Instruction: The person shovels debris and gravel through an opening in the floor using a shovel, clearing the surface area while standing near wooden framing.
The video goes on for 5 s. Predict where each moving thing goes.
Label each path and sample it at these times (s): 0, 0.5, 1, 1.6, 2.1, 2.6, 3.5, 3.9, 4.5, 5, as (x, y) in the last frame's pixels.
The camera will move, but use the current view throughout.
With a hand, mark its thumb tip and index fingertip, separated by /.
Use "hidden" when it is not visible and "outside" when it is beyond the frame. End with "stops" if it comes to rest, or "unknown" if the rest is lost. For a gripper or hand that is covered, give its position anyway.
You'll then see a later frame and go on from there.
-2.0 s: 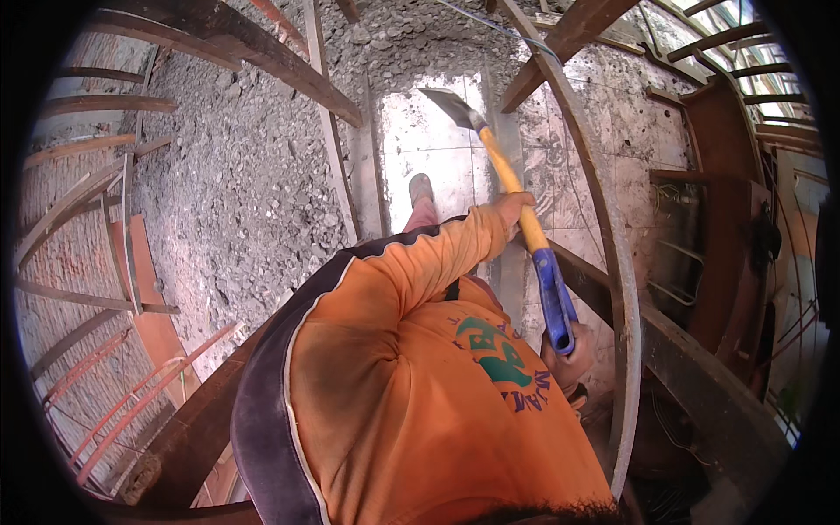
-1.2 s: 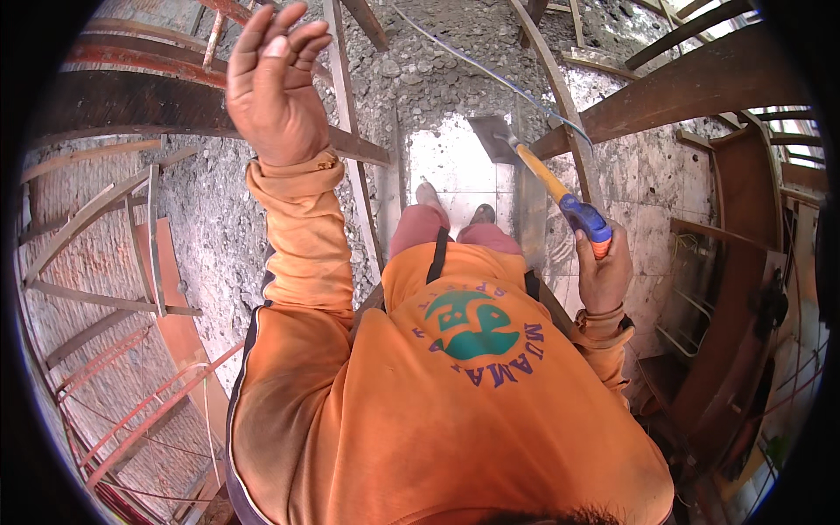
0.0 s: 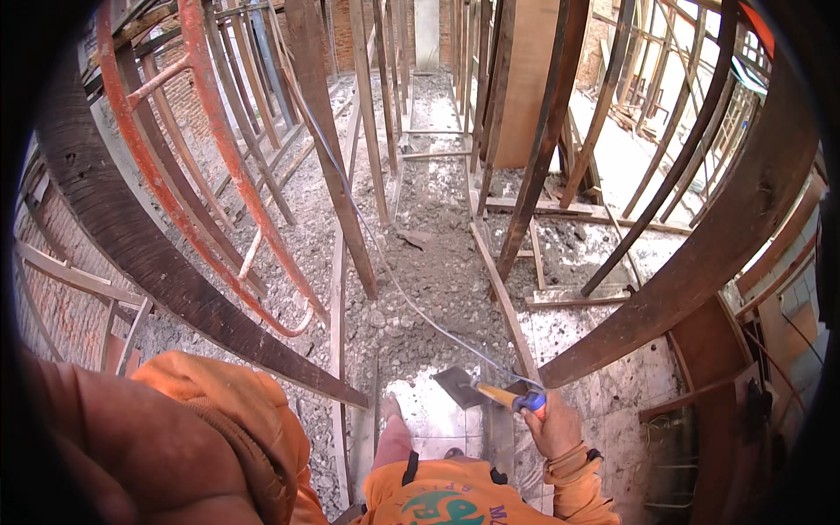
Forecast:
shovel with yellow shaft and blue handle: (497, 395) (491, 397) (448, 414) (420, 396) (412, 384) (414, 380) (430, 379) (448, 371) (431, 363) (439, 419)
left hand: outside (293, 342)/(279, 303) (451, 385)/(467, 396) (419, 388)/(418, 389) (404, 374)/(396, 380) (412, 376)/(399, 383) (426, 374)/(412, 385) (444, 375)/(432, 386) (423, 359)/(421, 363) (443, 411)/(441, 413)
right hand: (529, 412)/(542, 398) (507, 412)/(525, 401) (454, 451)/(467, 429) (538, 452)/(553, 438) (490, 417)/(500, 407) (504, 410)/(512, 402) (533, 383)/(539, 376) (549, 364)/(556, 355) (522, 387)/(532, 377) (573, 493)/(551, 495)

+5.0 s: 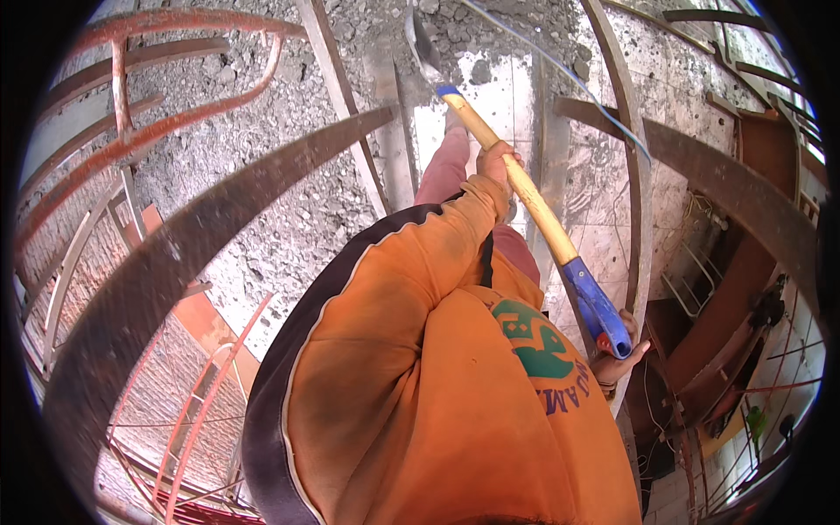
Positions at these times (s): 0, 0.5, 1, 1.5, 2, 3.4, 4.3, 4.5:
shovel with yellow shaft and blue handle: (508, 167) (512, 250) (489, 225) (474, 183) (479, 187) (473, 348) (516, 211) (507, 152)
left hand: (509, 147)/(505, 147) (524, 248)/(523, 251) (500, 226)/(499, 229) (480, 178)/(477, 181) (489, 189)/(483, 191) (477, 335)/(479, 337) (524, 211)/(522, 216) (509, 147)/(509, 152)
right hand: (645, 337)/(623, 321) (559, 375)/(573, 367) (536, 340)/(541, 340) (514, 286)/(511, 288) (525, 294)/(521, 297) (540, 412)/(542, 410) (548, 320)/(546, 323) (551, 257)/(549, 260)

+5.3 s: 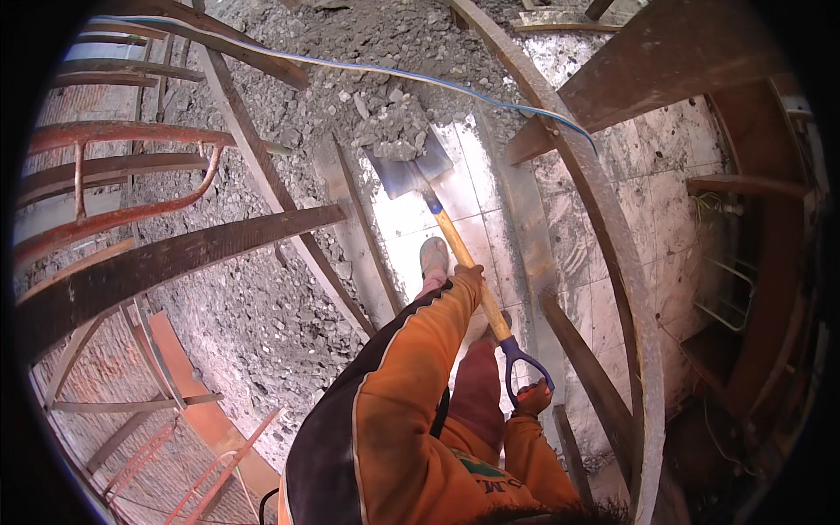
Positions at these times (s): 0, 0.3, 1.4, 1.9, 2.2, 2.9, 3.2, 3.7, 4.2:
shovel with yellow shaft and blue handle: (466, 264) (488, 298) (370, 439) (508, 379) (510, 344) (474, 233) (477, 235) (514, 339) (444, 447)
left hand: (482, 267)/(480, 273) (504, 295)/(503, 298) (379, 419)/(384, 415) (531, 386)/(531, 390) (526, 350)/(524, 356) (484, 230)/(484, 236) (492, 237)/(489, 242) (532, 341)/(531, 346) (437, 417)/(441, 422)
right hand: (544, 379)/(542, 382) (569, 410)/(565, 412) (529, 501)/(535, 495) (582, 492)/(577, 495) (560, 467)/(557, 469) (537, 359)/(531, 363) (542, 362)/(538, 366) (593, 456)/(589, 458) (572, 502)/(583, 493)

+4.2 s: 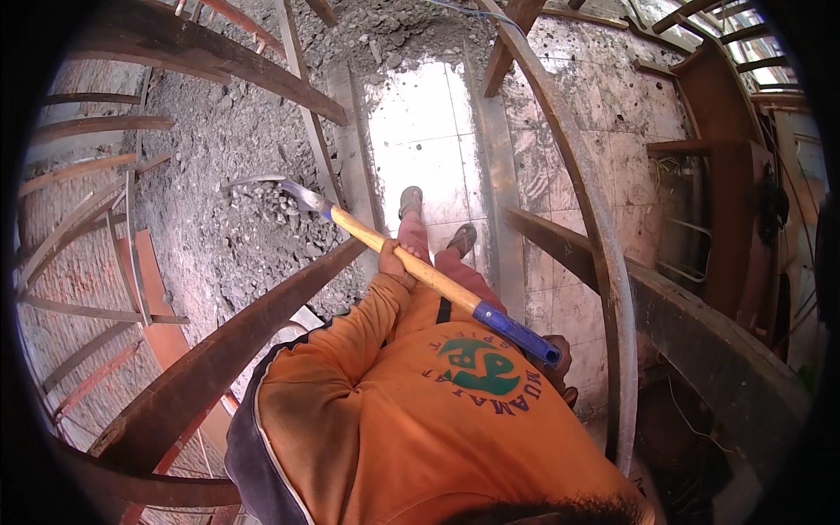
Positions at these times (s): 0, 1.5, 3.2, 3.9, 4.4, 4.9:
shovel with yellow shaft and blue handle: (406, 259) (407, 126) (423, 247) (442, 185) (392, 93) (383, 18)
left hand: (402, 239)/(405, 245) (414, 131)/(416, 135) (451, 247)/(455, 254) (483, 181)/(482, 185) (357, 71)/(356, 55) unknown
right hand: (540, 350)/(550, 346) (458, 191)/(456, 193) (557, 356)/(558, 360) (541, 328)/(547, 336) (425, 159)/(434, 134) (364, 61)/(390, 39)

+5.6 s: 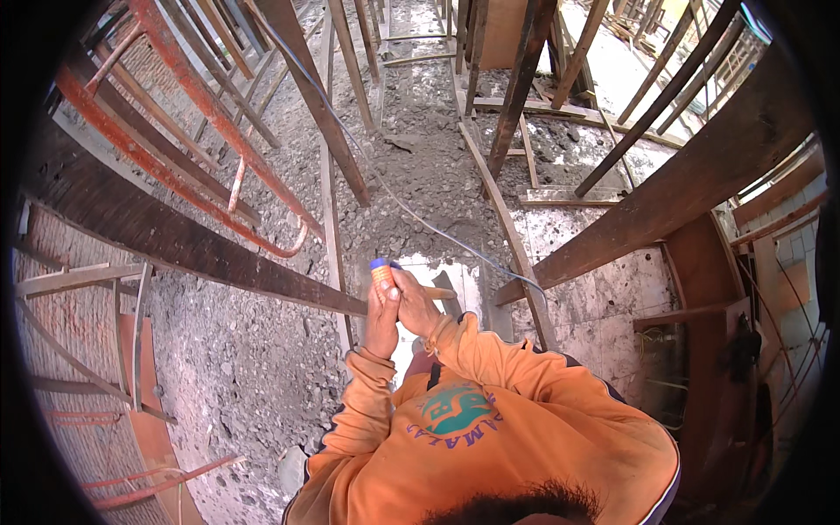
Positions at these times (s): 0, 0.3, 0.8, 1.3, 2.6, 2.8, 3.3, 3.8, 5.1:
shovel with yellow shaft and blue handle: (423, 291) (410, 280) (397, 265) (390, 257) (385, 244) (388, 243) (389, 244) (389, 245) (377, 315)
left hand: (389, 289)/(388, 277) (373, 282)/(367, 270) (317, 254)/(317, 248) (307, 244)/(308, 240) (305, 239)/(300, 230) (304, 240)/(297, 231) (304, 235)/(299, 227) (306, 236)/(300, 227) (278, 233)/(269, 231)
right hand: (389, 284)/(388, 276) (418, 276)/(412, 257) (666, 197)/(719, 208) (672, 199)/(729, 212) (687, 216)/(735, 223) (687, 220)/(735, 226) (685, 220)/(734, 230) (698, 236)/(743, 259) (505, 289)/(510, 292)

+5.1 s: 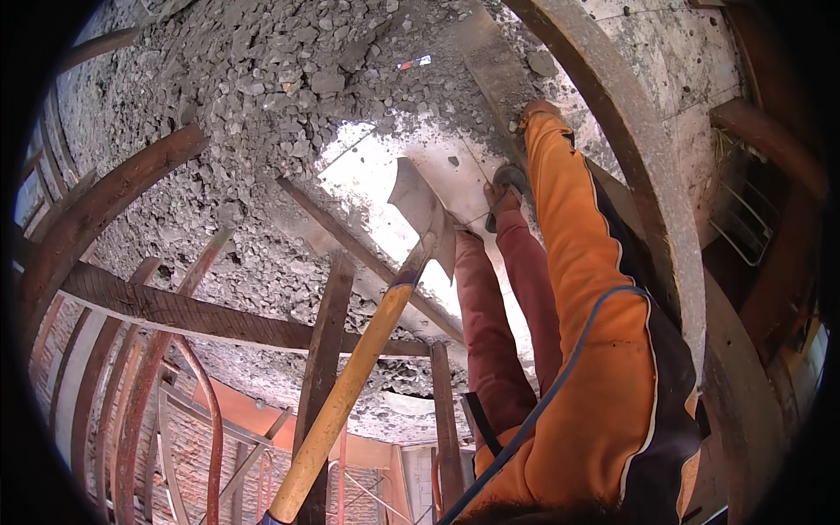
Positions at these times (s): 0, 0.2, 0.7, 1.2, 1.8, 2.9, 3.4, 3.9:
shovel with yellow shaft and blue handle: (364, 357) (356, 367) (359, 359) (365, 353) (367, 362) hidden outside outside
grey concrete chunk: (541, 63) (541, 63) (541, 63) (541, 63) (531, 33) (515, 63) (447, 225) (520, 345)
left hand: outside outside outside/(205, 504) (229, 513)/(213, 492) (226, 495)/(212, 478) unknown
right hand: (527, 106)/(536, 105) (489, 101)/(494, 92) (489, 101)/(496, 85) (505, 68)/(527, 64) (531, 47)/(552, 18) (496, 66)/(528, 55) (437, 228)/(443, 181) (510, 342)/(490, 282)

